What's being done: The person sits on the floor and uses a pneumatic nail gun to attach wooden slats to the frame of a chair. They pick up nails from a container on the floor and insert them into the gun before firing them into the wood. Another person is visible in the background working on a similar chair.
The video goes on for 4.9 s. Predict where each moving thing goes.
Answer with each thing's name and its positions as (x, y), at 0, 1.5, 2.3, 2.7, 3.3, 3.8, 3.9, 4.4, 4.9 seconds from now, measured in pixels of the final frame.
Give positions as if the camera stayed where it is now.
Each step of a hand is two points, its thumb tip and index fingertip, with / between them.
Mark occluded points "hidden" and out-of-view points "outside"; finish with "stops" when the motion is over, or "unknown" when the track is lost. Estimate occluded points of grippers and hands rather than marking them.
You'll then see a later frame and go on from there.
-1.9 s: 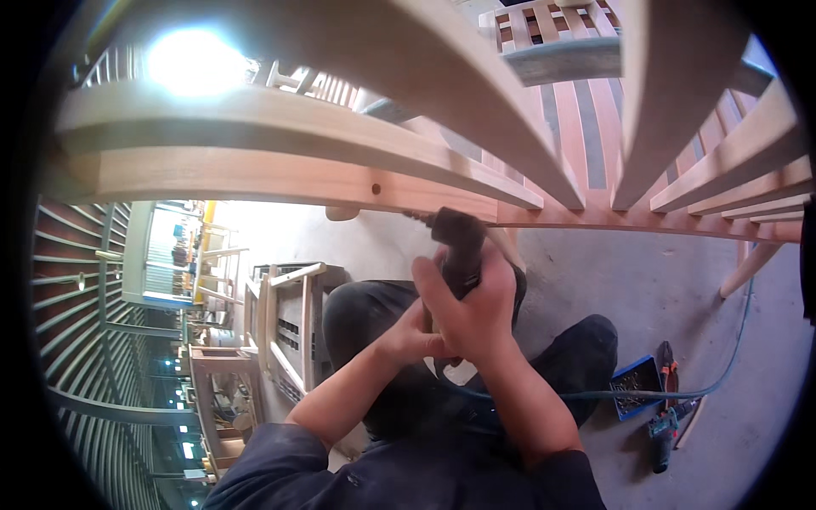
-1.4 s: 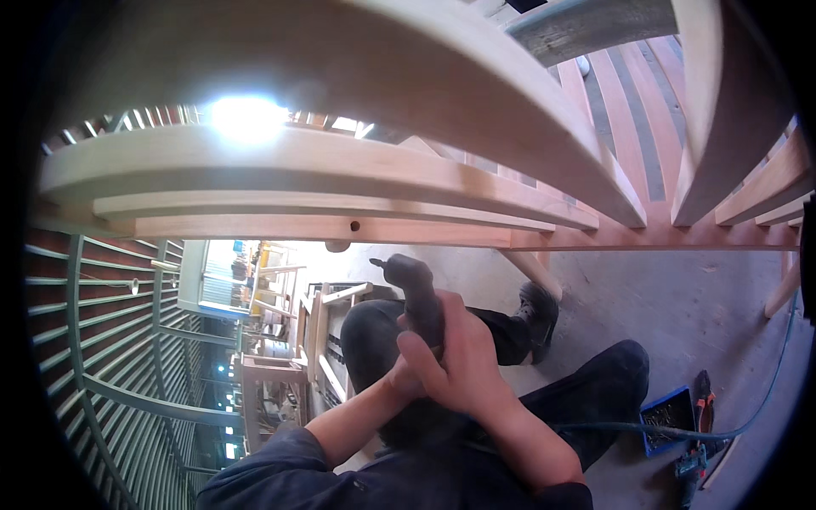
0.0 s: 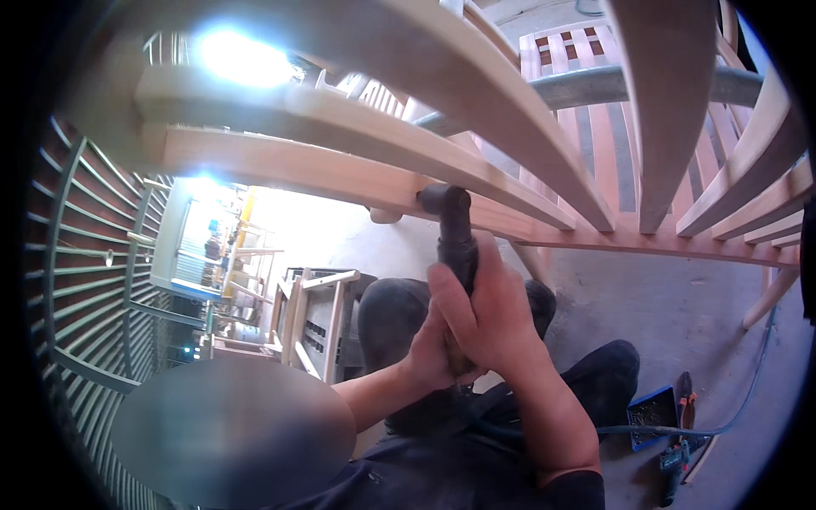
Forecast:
yellow and black pneumatic angle tool with air hose: (456, 291) (475, 293) (473, 286) (474, 286) (474, 289) (471, 277) stops
left hand: (429, 287)/(491, 307) (457, 301)/(511, 326) (450, 307)/(509, 325) (449, 308)/(514, 319) (451, 312)/(509, 325) (459, 292)/(510, 314) (460, 289)/(509, 322) (457, 287)/(503, 327) (457, 288)/(503, 314)
right hand: (431, 272)/(464, 252) (451, 254)/(463, 263) (456, 254)/(466, 262) (456, 249)/(465, 259) (455, 254)/(468, 262) (449, 240)/(463, 247) stops

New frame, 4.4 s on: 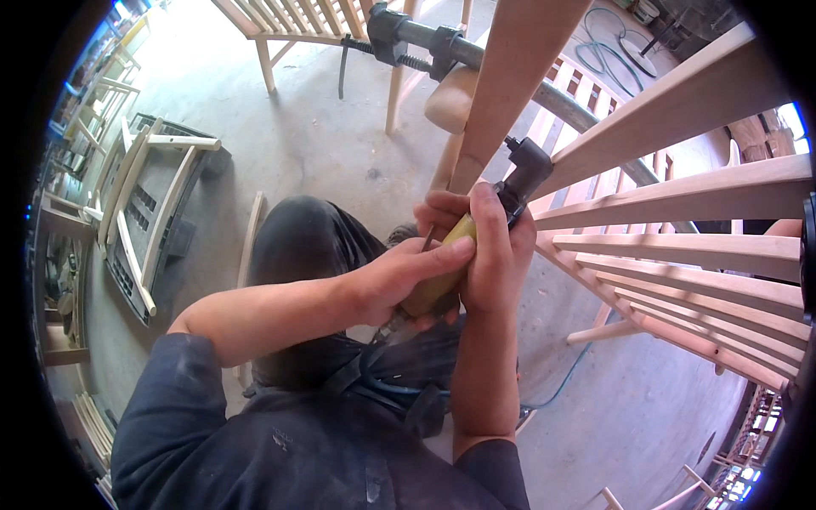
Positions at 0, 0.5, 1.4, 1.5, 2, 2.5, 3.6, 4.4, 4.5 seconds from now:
yellow and black pneumatic angle tool with air hose: (472, 229) (471, 225) (469, 229) (468, 229) (466, 233) (481, 279) (468, 227) (481, 228) (485, 241)
left hand: (462, 234)/(469, 283) (465, 236)/(471, 270) (458, 238)/(469, 274) (459, 254)/(469, 277) (449, 315)/(459, 295) (472, 321)/(460, 325) (454, 234)/(466, 272) (467, 237)/(474, 268) (478, 235)/(486, 273)
right hand: (486, 189)/(467, 195) (484, 187)/(464, 200) (487, 183)/(468, 194) (488, 183)/(468, 193) (488, 183)/(462, 194) (503, 246)/(487, 246) (480, 186)/(468, 194) (485, 188)/(469, 200) (495, 191)/(481, 202)

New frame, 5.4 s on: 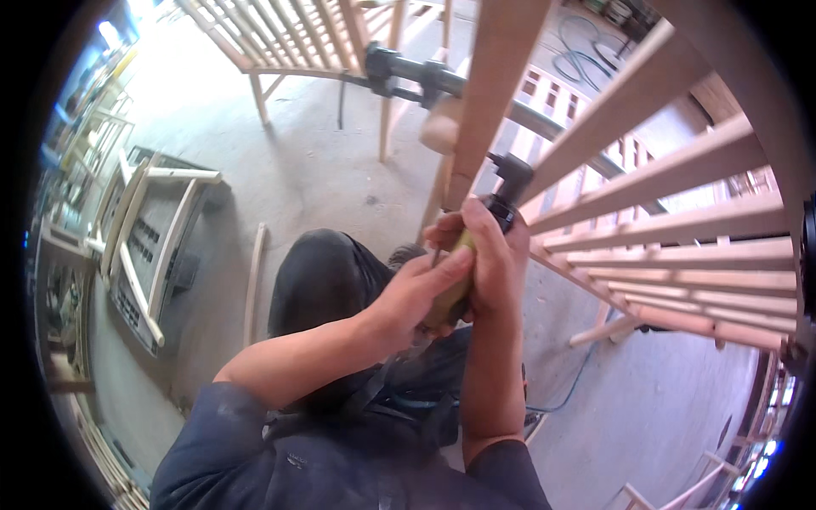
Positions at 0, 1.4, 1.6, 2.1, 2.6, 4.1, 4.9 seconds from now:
right hand: (476, 204)/(459, 216) (468, 203)/(450, 213) (467, 204)/(451, 212) (466, 200)/(449, 207) (467, 199)/(450, 204) (557, 115)/(718, 169) (614, 220)/(564, 180)

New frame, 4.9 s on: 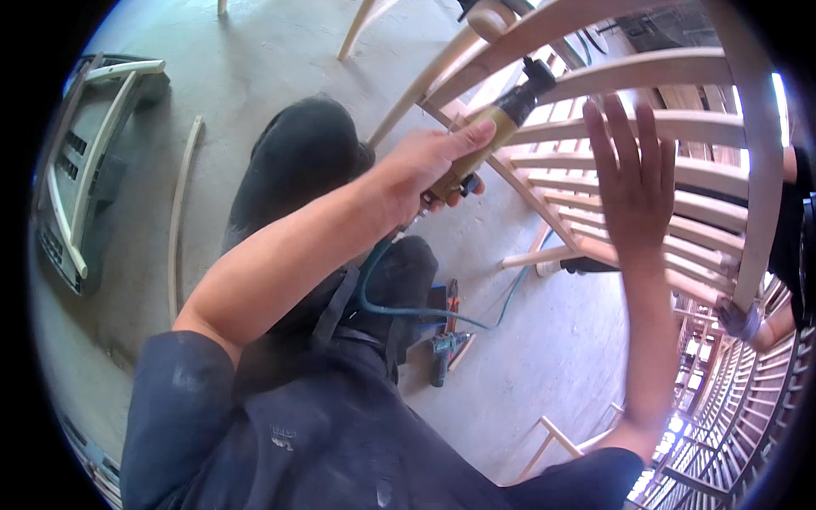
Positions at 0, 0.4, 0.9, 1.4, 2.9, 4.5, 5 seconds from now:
left hand: (495, 120)/(476, 163) (502, 124)/(477, 164) (487, 121)/(472, 163) (479, 121)/(465, 159) (551, 24)/(587, 44) (567, 52)/(593, 60) (582, 43)/(582, 45)
right hand: (621, 147)/(604, 98) (614, 88)/(585, 60) (606, 87)/(588, 69) (558, 145)/(558, 111) (443, 135)/(435, 119) (456, 148)/(449, 130) (455, 112)/(448, 106)

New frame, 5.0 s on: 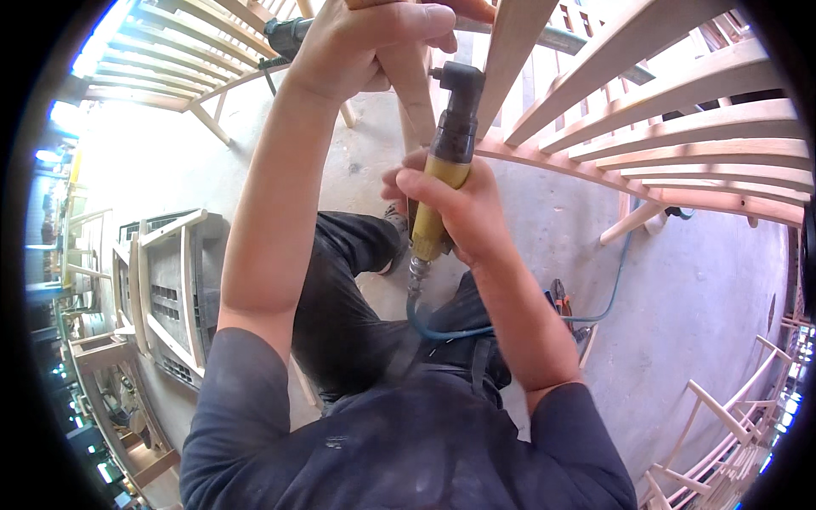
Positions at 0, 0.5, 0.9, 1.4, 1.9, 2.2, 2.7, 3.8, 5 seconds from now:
yellow and black pneumatic angle tool with air hose: (446, 166) (447, 168) (453, 159) (454, 154) (452, 157) (446, 155) (454, 149) (456, 144) (486, 229)
left hand: (442, 22)/(470, 8) (422, 36)/(478, 16) (412, 38)/(482, 15) (413, 37)/(491, 12) (412, 33)/(491, 11) (413, 32)/(492, 11) (413, 34)/(490, 12) (406, 25)/(490, 5) (418, 23)/outside
right hand: (406, 181)/(407, 168) (415, 175)/(421, 157) (422, 171)/(424, 153) (426, 167)/(427, 155) (424, 162)/(425, 151) (419, 164)/(419, 154) (432, 159)/(438, 152) (432, 158)/(438, 150) (462, 226)/(471, 209)

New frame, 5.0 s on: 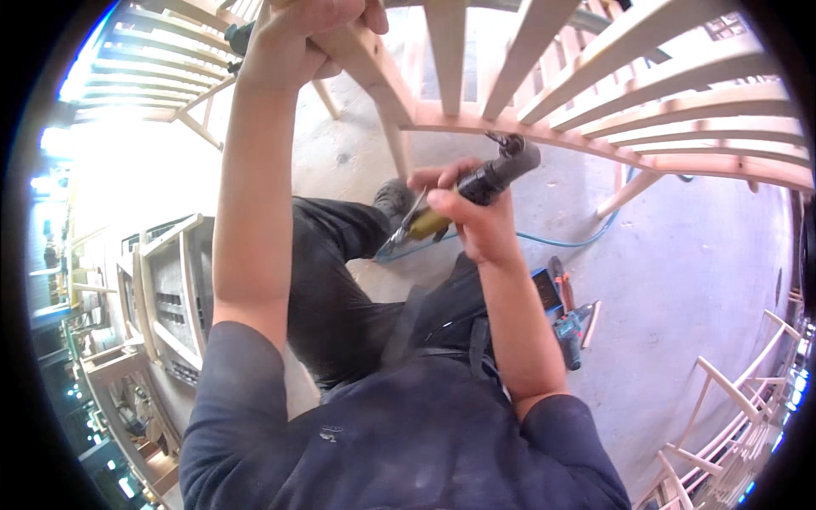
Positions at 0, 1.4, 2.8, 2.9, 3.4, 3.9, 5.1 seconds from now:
yellow and black pneumatic angle tool with air hose: (462, 200) (522, 292) (644, 248) (647, 256) (702, 340) (688, 351) (705, 234)
blue bin of screws: (546, 291) (531, 320) (557, 411) (579, 403) (579, 403) (579, 403) hidden
left hand: (351, 3)/outside (484, 280)/(516, 328) (610, 287)/(615, 247) (611, 285)/(622, 249) (639, 351)/(675, 312) (746, 299)/(727, 337) (728, 205)/(719, 210)
right hand: (436, 198)/(445, 181) (552, 293)/(555, 289) (536, 381)/(541, 381) (560, 358)/(563, 358) (675, 324)/(670, 328) (655, 358)/(652, 367) (688, 263)/(715, 260)

